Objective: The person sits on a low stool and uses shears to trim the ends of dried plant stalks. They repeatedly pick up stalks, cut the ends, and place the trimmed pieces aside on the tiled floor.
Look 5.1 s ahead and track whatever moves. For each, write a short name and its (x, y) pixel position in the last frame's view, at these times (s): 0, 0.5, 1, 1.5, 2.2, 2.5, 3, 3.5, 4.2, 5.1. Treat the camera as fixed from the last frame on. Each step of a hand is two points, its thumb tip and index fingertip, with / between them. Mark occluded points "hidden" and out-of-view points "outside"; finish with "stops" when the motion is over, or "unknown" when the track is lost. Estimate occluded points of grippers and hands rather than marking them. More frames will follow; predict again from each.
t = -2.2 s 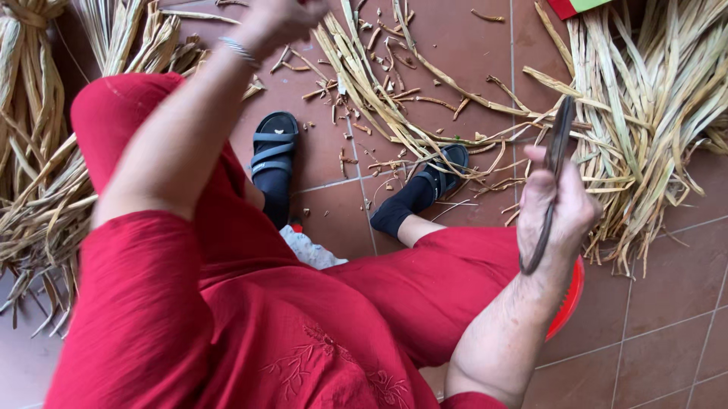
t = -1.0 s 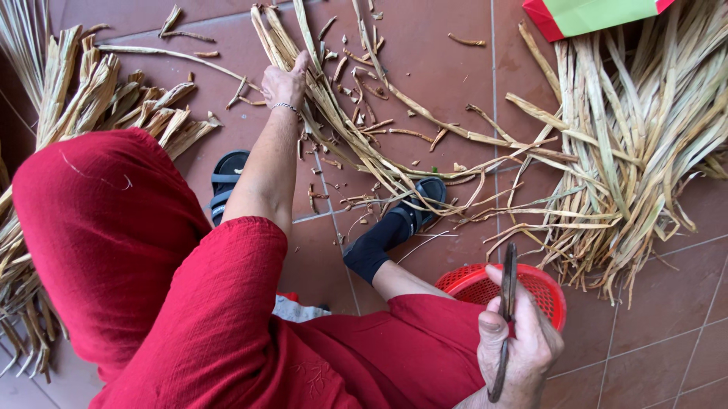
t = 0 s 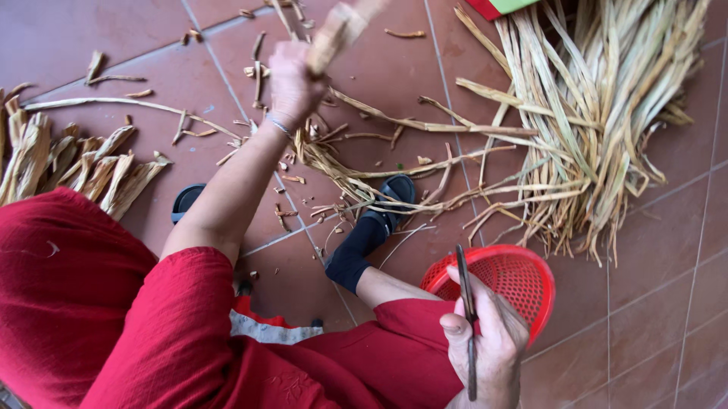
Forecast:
dark metal shears: (470, 318) (501, 307) (537, 223) (418, 162) (440, 132) (481, 171) (402, 132) (361, 156) (352, 167) (355, 168)
bunch of dried stalks: (307, 102) (379, 150) (436, 336) hidden outside outside outside outside outside outside
left hand: (318, 65)/(318, 56) (392, 132)/(384, 118) (384, 205)/(394, 194) (317, 129)/(333, 104) (305, 128)/(308, 117) (324, 175)/(332, 166) (331, 155)/(346, 133) (289, 111)/(296, 100) (296, 124)/(307, 123) (298, 127)/(307, 127)
right hand: (441, 309)/(461, 268) (486, 289)/(490, 266) (529, 201)/(532, 186) (380, 147)/(386, 121) (367, 147)/(403, 70) (411, 174)/(426, 117) (357, 129)/(368, 85) (350, 146)/(338, 92) (348, 160)/(333, 148) (349, 162)/(334, 128)

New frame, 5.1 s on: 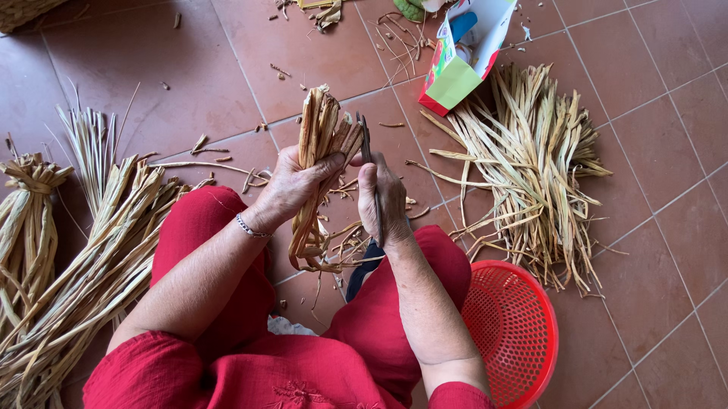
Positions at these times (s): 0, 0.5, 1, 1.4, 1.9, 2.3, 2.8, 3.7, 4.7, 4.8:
dark metal shears: (371, 176) (367, 178) (393, 166) (369, 178) (365, 181) (380, 174) (389, 164) (378, 167) (399, 164) (397, 162)
left hand: (338, 157)/(341, 161) (333, 153)/(335, 157) (344, 169)/(342, 162) (333, 153)/(332, 134) (333, 159)/(338, 154) (334, 158)/(338, 159) (344, 169)/(347, 159) (346, 167)/(354, 154) (348, 174)/(330, 129) (344, 173)/(320, 113)
right hand: (369, 162)/(357, 161) (366, 163)/(351, 166) (399, 161)/(371, 166) (365, 166)/(357, 146) (356, 171)/(360, 145) (378, 165)/(366, 151) (365, 154)/(368, 160) (349, 161)/(358, 150) (373, 154)/(376, 156) (372, 154)/(377, 154)

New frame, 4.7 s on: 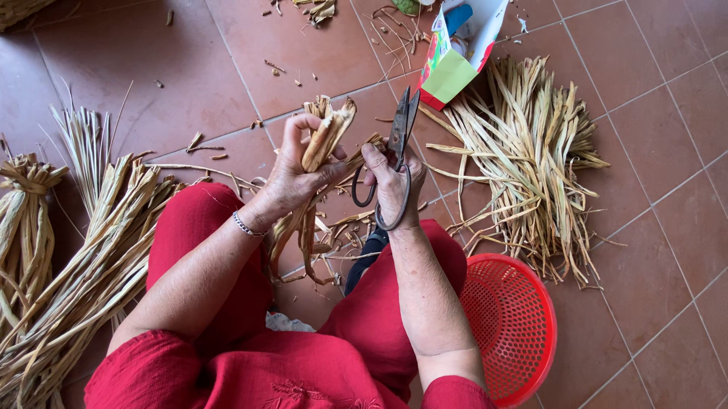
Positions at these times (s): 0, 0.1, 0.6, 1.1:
dark metal shears: (395, 157) (393, 155) (379, 158) (360, 172)
bunch of dried stalks: (313, 180) (312, 178) (302, 173) (299, 169)
left hand: (343, 168)/(325, 122) (339, 167)/(314, 106) (334, 154)/(337, 143) (328, 148)/(329, 143)
right hand: (368, 147)/(372, 149) (367, 147)/(372, 147) (363, 147)/(358, 145) (353, 155)/(345, 155)

